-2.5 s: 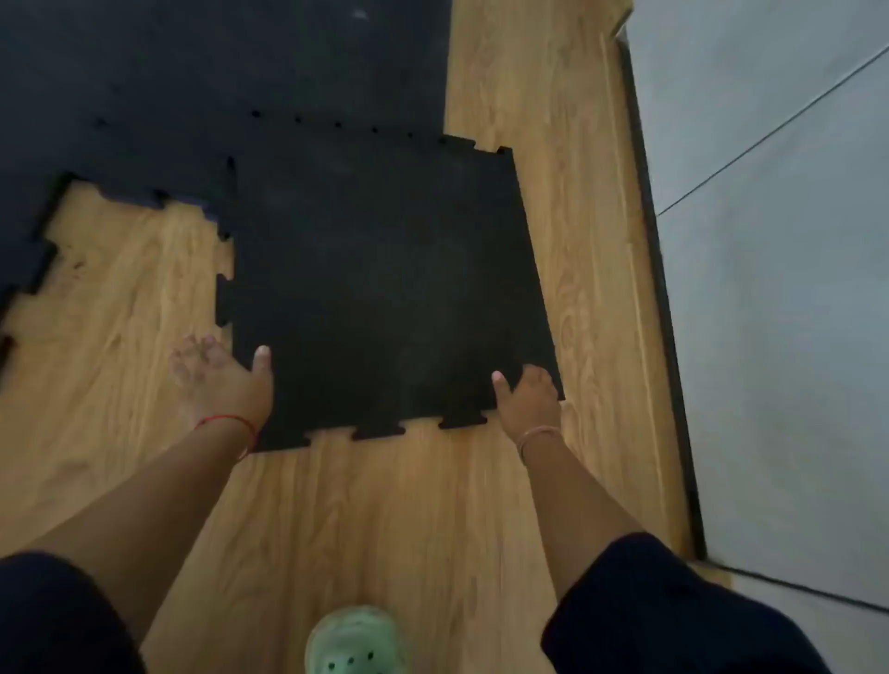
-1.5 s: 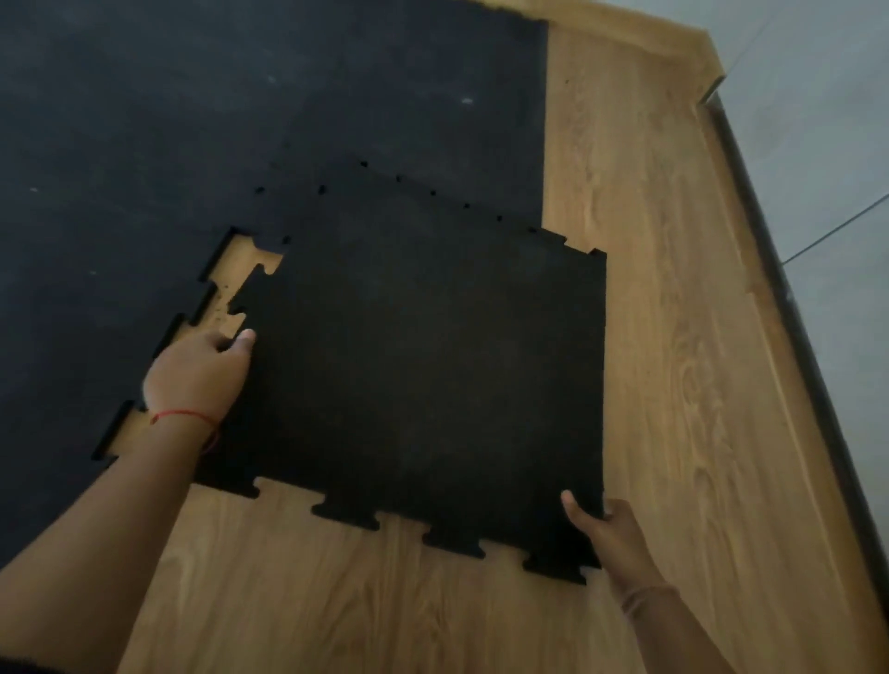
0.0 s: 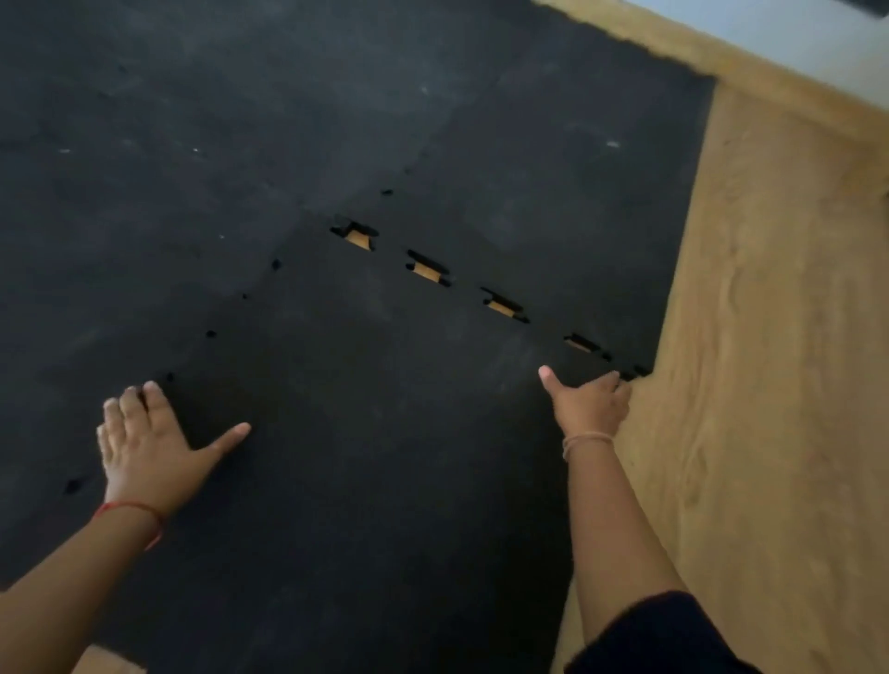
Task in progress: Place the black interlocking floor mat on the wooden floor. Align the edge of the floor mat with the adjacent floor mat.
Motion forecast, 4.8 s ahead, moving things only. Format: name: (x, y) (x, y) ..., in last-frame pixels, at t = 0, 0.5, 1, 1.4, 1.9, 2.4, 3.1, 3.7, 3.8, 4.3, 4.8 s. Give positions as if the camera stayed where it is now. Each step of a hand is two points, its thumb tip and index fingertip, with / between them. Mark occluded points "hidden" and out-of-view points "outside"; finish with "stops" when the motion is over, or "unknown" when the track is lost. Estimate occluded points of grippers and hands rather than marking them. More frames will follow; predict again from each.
black interlocking floor mat: (389, 452) (400, 459) (378, 459) (379, 449) (434, 419) (410, 431) (411, 453) (376, 436) (377, 437) (382, 446) (377, 425)
left hand: (241, 423)/(145, 386) (221, 361)/(181, 356) (221, 376)/(185, 366) (284, 338)/(221, 313) (293, 270)/(262, 272) (291, 330)/(256, 298) (268, 370)/(203, 340) (97, 540)/(86, 566) (99, 553)/(85, 577) (98, 545)/(68, 561) (88, 520)/(59, 523)
right hand: (541, 367)/(618, 370) (586, 386)/(609, 406) (584, 396)/(614, 423) (583, 394)/(613, 412) (659, 396)/(686, 402) (600, 415)/(635, 425) (542, 394)/(608, 362) (273, 361)/(329, 297) (270, 370)/(324, 304) (196, 401)/(247, 324) (221, 391)/(262, 305)

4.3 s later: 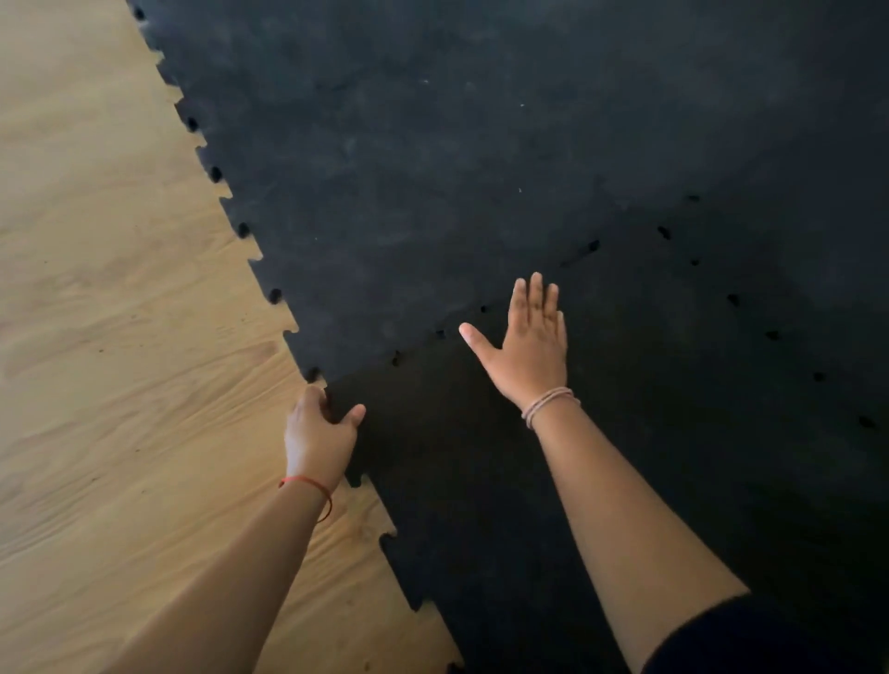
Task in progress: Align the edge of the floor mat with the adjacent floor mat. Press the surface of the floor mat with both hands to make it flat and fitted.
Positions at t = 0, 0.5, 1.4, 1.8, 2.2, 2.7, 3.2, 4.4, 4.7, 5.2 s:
black interlocking floor mat: (611, 447) (612, 424) (605, 434) (602, 436) (599, 434) (592, 408) (602, 427) (606, 435) (599, 422) (582, 424)
left hand: (357, 399)/(334, 398) (361, 377)/(341, 368) (367, 382)/(331, 390) (428, 373)/(393, 338) (418, 407)/(372, 355) (413, 406)/(377, 357) (392, 418)/(368, 363) (491, 336)/(489, 282) (490, 337)/(480, 305) (549, 301)/(545, 254)
right hand: (466, 323)/(527, 275) (479, 323)/(538, 263) (450, 345)/(491, 294) (462, 350)/(485, 299) (449, 357)/(481, 298) (433, 380)/(451, 318) (404, 441)/(409, 349) (492, 378)/(540, 282) (489, 376)/(539, 280) (541, 375)/(545, 260)

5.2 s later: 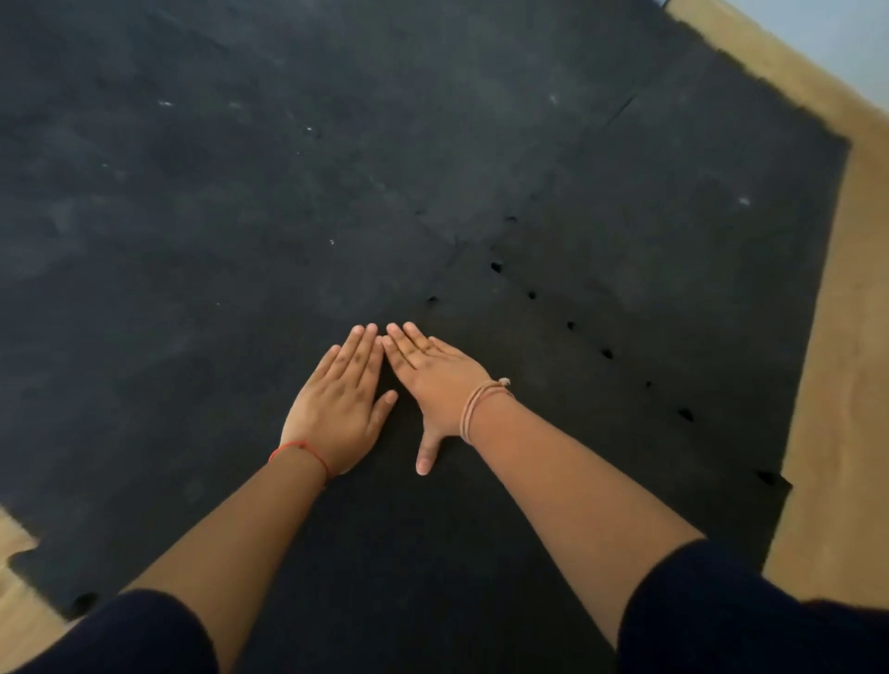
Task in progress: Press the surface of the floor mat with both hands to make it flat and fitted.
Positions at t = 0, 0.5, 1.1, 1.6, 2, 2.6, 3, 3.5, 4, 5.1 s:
black interlocking floor mat: (465, 517) (467, 514) (472, 492) (491, 534) (469, 499) (464, 474) (465, 456) (469, 474) (474, 464) (475, 467)
left hand: (398, 384)/(380, 327) (400, 381)/(383, 321) (406, 389)/(402, 329) (341, 522)/(318, 483) (425, 368)/(404, 311) (480, 355)/(445, 282) (482, 351)/(442, 283) (486, 360)/(449, 288) (482, 356)/(444, 292) (469, 371)/(484, 260)
right hand: (411, 465)/(383, 327) (411, 461)/(396, 320) (439, 414)/(430, 295) (341, 457)/(381, 356) (425, 351)/(466, 286) (461, 358)/(500, 276) (458, 360)/(498, 280) (464, 359)/(537, 283) (465, 354)/(536, 293) (462, 359)/(551, 299)

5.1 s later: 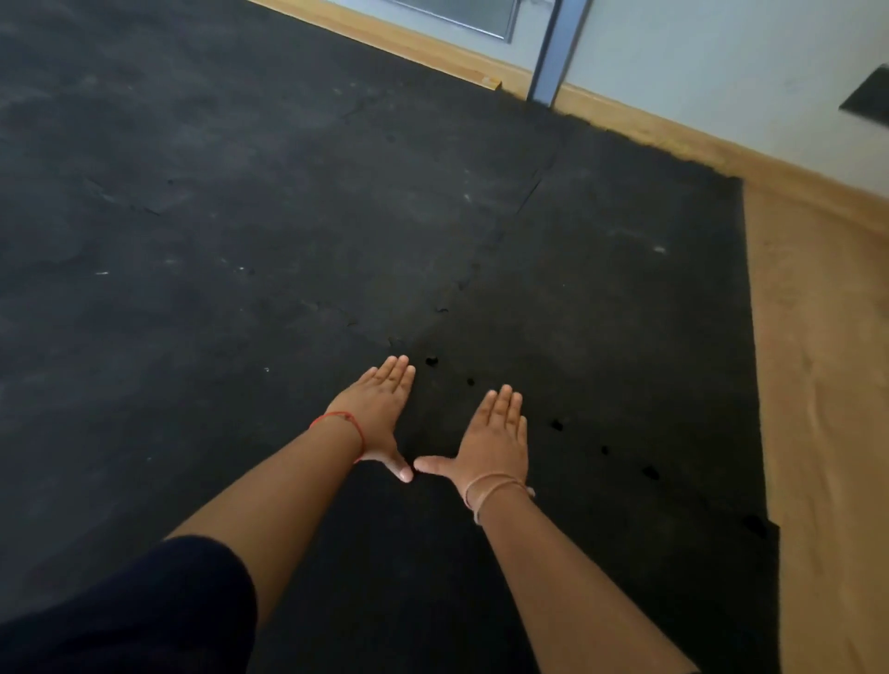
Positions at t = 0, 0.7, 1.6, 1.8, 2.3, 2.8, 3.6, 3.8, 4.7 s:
black interlocking floor mat: (442, 584) (442, 568) (445, 579) (441, 567) (436, 576) (454, 577) (458, 586) (454, 575) (463, 599)
left hand: (419, 475)/(417, 359) (417, 466)/(427, 351) (416, 464)/(397, 383) (412, 464)/(395, 386) (408, 468)/(415, 374) (412, 464)/(432, 376) (426, 451)/(496, 372) (452, 434)/(497, 369) (594, 485)/(573, 430)
right hand: (411, 463)/(490, 382) (419, 463)/(495, 380) (440, 459)/(429, 360) (438, 432)/(428, 359) (429, 462)/(486, 374) (478, 459)/(551, 393) (494, 466)/(566, 405) (496, 468)/(559, 405) (581, 517)/(639, 460)

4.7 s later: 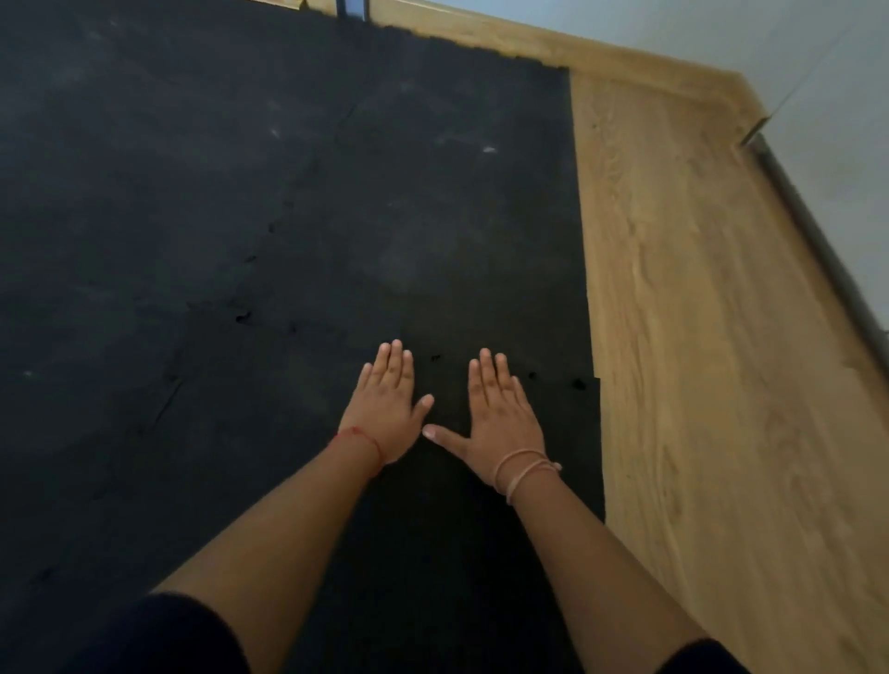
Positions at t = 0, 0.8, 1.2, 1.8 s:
black interlocking floor mat: (313, 535) (352, 523) (359, 509) (353, 520)
left hand: (429, 389)/(406, 344) (496, 409)/(494, 363) (492, 402)/(491, 357) (453, 386)/(447, 343)
right hand: (418, 422)/(471, 353) (498, 422)/(565, 373) (499, 413)/(576, 371) (461, 410)/(498, 363)

